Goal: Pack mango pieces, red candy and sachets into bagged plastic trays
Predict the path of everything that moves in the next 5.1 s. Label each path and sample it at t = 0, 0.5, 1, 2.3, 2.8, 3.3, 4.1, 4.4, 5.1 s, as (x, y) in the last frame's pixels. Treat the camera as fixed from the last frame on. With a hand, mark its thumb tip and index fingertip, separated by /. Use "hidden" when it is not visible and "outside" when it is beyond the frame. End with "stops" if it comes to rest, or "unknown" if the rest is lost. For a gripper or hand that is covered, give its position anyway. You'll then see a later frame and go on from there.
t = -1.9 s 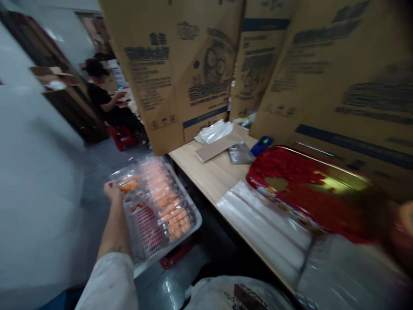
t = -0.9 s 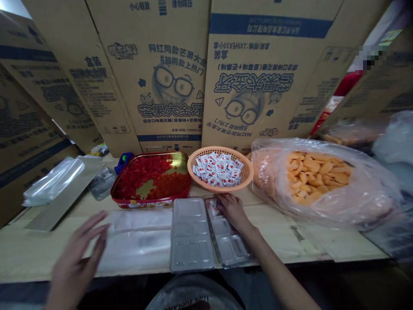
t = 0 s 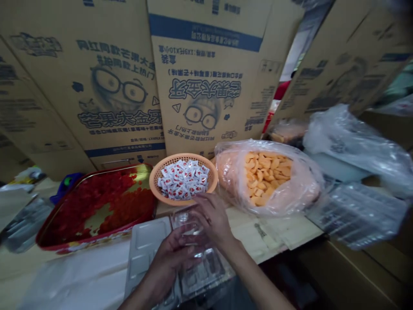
clear plastic tray: (197, 245) (206, 250) (208, 255) (194, 251) (160, 247) (122, 241) (115, 240) (106, 239) (92, 249)
orange mango pieces: hidden hidden (206, 219) (192, 216) (159, 220) (115, 221) (107, 219) (96, 221) (77, 231)
white and red sachet: hidden hidden hidden hidden hidden hidden (105, 239) (95, 246) (75, 258)
left hand: (193, 246)/(190, 225) (206, 245)/(204, 221) (213, 246)/(205, 222) (190, 249)/(187, 220) (153, 254)/(156, 226) (109, 256)/(112, 230) (99, 260)/(106, 222) (88, 264)/(96, 228) (65, 279)/(76, 239)
right hand: (201, 205)/(197, 198) (260, 179)/(256, 179) (209, 216)/(206, 214) (202, 203)/(206, 202) (187, 190)/(182, 189) (179, 189)/(179, 189) (119, 211)/(116, 214) (172, 191)/(171, 191) (109, 216)/(112, 219)

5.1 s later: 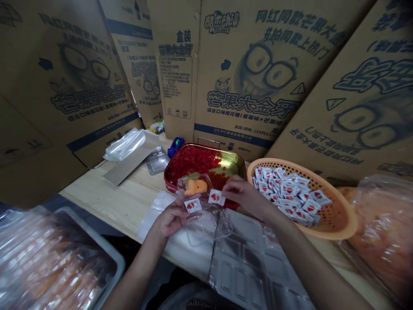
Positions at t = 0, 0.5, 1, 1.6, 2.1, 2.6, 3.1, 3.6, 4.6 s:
clear plastic tray: (204, 208) (184, 209) (181, 201) (180, 197) (176, 200) (175, 200) (172, 198) (173, 198) (184, 202)
orange mango pieces: (196, 187) (176, 188) (172, 183) (172, 182) (171, 182) (170, 182) (163, 181) (166, 180) (179, 184)
white and red sachet: (193, 206) (173, 207) (170, 199) (171, 197) (170, 196) (169, 197) (162, 197) (164, 195) (175, 200)
white and red sachet: (217, 197) (189, 200) (185, 192) (185, 190) (184, 188) (180, 189) (176, 189) (177, 189) (190, 194)
small orange candies: hidden hidden hidden (192, 200) (174, 215) (176, 218) (175, 211) (176, 211) (187, 217)
small red candy: hidden hidden hidden hidden hidden hidden hidden (182, 191) (185, 210)
left hand: (188, 217)/(193, 192) (168, 220)/(172, 194) (167, 210)/(171, 189) (168, 207)/(173, 188) (168, 207)/(173, 188) (166, 207)/(169, 190) (158, 207)/(160, 188) (161, 205)/(162, 188) (171, 208)/(175, 192)
right hand: (224, 191)/(225, 195) (220, 201)/(217, 196) (218, 186)/(218, 185) (194, 195)/(196, 196) (174, 202)/(175, 206) (182, 199)/(178, 195) (189, 173)/(190, 174) (184, 191)/(180, 191) (241, 212)/(238, 207)

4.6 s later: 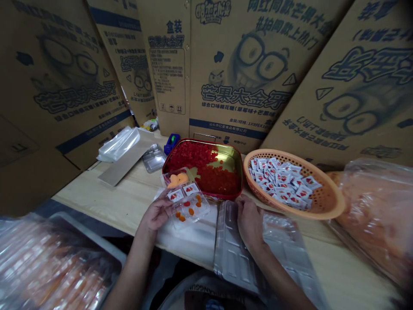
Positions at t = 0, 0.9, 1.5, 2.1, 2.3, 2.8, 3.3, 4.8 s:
clear plastic tray: (185, 197) (186, 199) (186, 201) (193, 200) (219, 203) (254, 205) (261, 203) (224, 172)
orange mango pieces: (178, 180) (179, 180) (177, 181) (187, 176) (213, 178) (254, 178) (267, 177) (242, 154)
white and red sachet: (176, 195) (176, 195) (178, 197) (184, 196) (207, 199) (244, 194) (252, 192) (217, 164)
white and red sachet: (190, 189) (192, 190) (192, 192) (201, 192) (227, 197) (267, 203) (275, 203) (236, 178)
small orange candies: (189, 211) (190, 212) (190, 215) (196, 218) (221, 224) (251, 226) (255, 222) (209, 188)
small red candy: (187, 204) (188, 205) (188, 207) (194, 209) (220, 215) (251, 216) (257, 212) (215, 182)
clear plastic tray lid: (236, 246) (235, 245) (186, 199) (192, 198) (218, 201) (255, 205) (265, 203) (229, 172)
clear plastic bag: (190, 231) (190, 231) (190, 231) (190, 231) (190, 231) (185, 227) (190, 211) (195, 228)
left hand: (172, 204)/(175, 188) (173, 204)/(174, 189) (167, 187)/(180, 187) (179, 193)/(183, 185) (189, 196)/(193, 192) (191, 216)/(192, 214) (187, 203)/(183, 184) (181, 199)/(179, 203)
right hand: (241, 202)/(237, 197) (244, 202)/(241, 200) (176, 164)/(180, 166) (197, 182)/(196, 179) (222, 187)/(223, 183) (263, 193)/(260, 186) (273, 192)/(271, 186) (243, 169)/(246, 163)

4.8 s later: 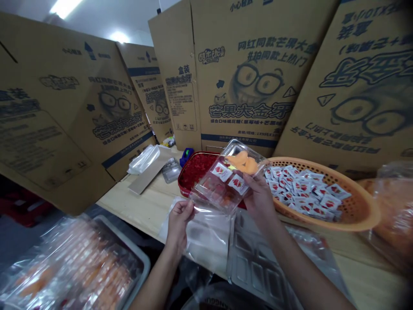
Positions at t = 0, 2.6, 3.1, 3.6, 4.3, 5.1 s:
clear plastic tray: hidden (302, 279) (314, 282) (310, 286) (324, 275) (346, 290)
right hand: (244, 174)/(247, 170) (295, 228)/(294, 227) (295, 232)/(290, 228) (293, 236)/(289, 230) (343, 240)/(332, 229) outside

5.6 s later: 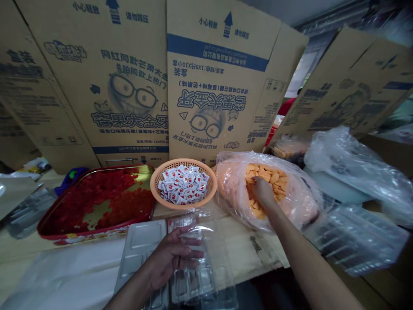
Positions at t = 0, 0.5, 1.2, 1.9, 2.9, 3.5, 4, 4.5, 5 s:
clear plastic tray: (197, 254) (198, 247) (143, 246) (134, 251) (135, 250) (130, 249) (120, 244) (121, 237) (110, 244)
orange mango pieces: hidden (224, 187) (153, 220) (138, 228) (131, 220) (127, 222) (111, 219) (110, 215) (94, 218)
white and red sachet: hidden hidden hidden hidden hidden hidden hidden (121, 215) (94, 230)
white and red sachet: hidden hidden hidden hidden hidden hidden hidden (129, 218) (99, 266)
left hand: (192, 251)/(194, 229) (189, 249)/(191, 227) (134, 257)/(139, 229) (121, 261)/(127, 232) (121, 262)/(129, 234) (114, 261)/(122, 230) (99, 259)/(106, 229) (99, 257)/(106, 226) (89, 264)/(101, 225)
right hand: (252, 183)/(250, 181) (228, 190)/(230, 182) (154, 229)/(154, 211) (144, 226)/(143, 231) (133, 221)/(135, 216) (164, 192)/(162, 191) (170, 198)/(172, 197) (115, 208)/(123, 206) (90, 221)/(93, 217)

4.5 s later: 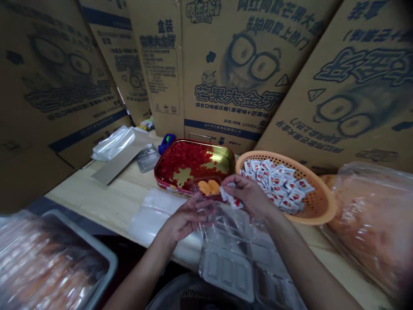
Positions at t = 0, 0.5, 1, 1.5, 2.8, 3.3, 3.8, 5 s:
clear plastic tray: (214, 211) (205, 212) (205, 212) (204, 206) (166, 196) (165, 194) stops
orange mango pieces: (209, 188) (198, 185) (201, 183) (198, 183) (155, 179) (154, 176) stops
white and red sachet: (226, 195) (204, 197) (192, 203) (196, 202) (154, 195) (154, 193) (155, 191) (156, 189)
white and red sachet: (236, 202) (204, 229) (201, 230) (199, 227) (169, 186) (169, 183) stops
small orange candies: hidden hidden hidden hidden hidden hidden (176, 189) (162, 200)
left hand: (203, 220)/(204, 195) (197, 222)/(201, 193) (195, 222)/(195, 203) (191, 218)/(194, 188) (152, 208)/(152, 184) (152, 205)/(152, 182) (154, 202)/(154, 182) (155, 201)/(154, 183)
right hand: (225, 186)/(225, 185) (203, 189)/(201, 185) (195, 197)/(190, 189) (197, 235)/(190, 218) (211, 194)/(207, 191) (210, 188)/(207, 186) (179, 190)/(175, 189) (168, 188)/(167, 188)

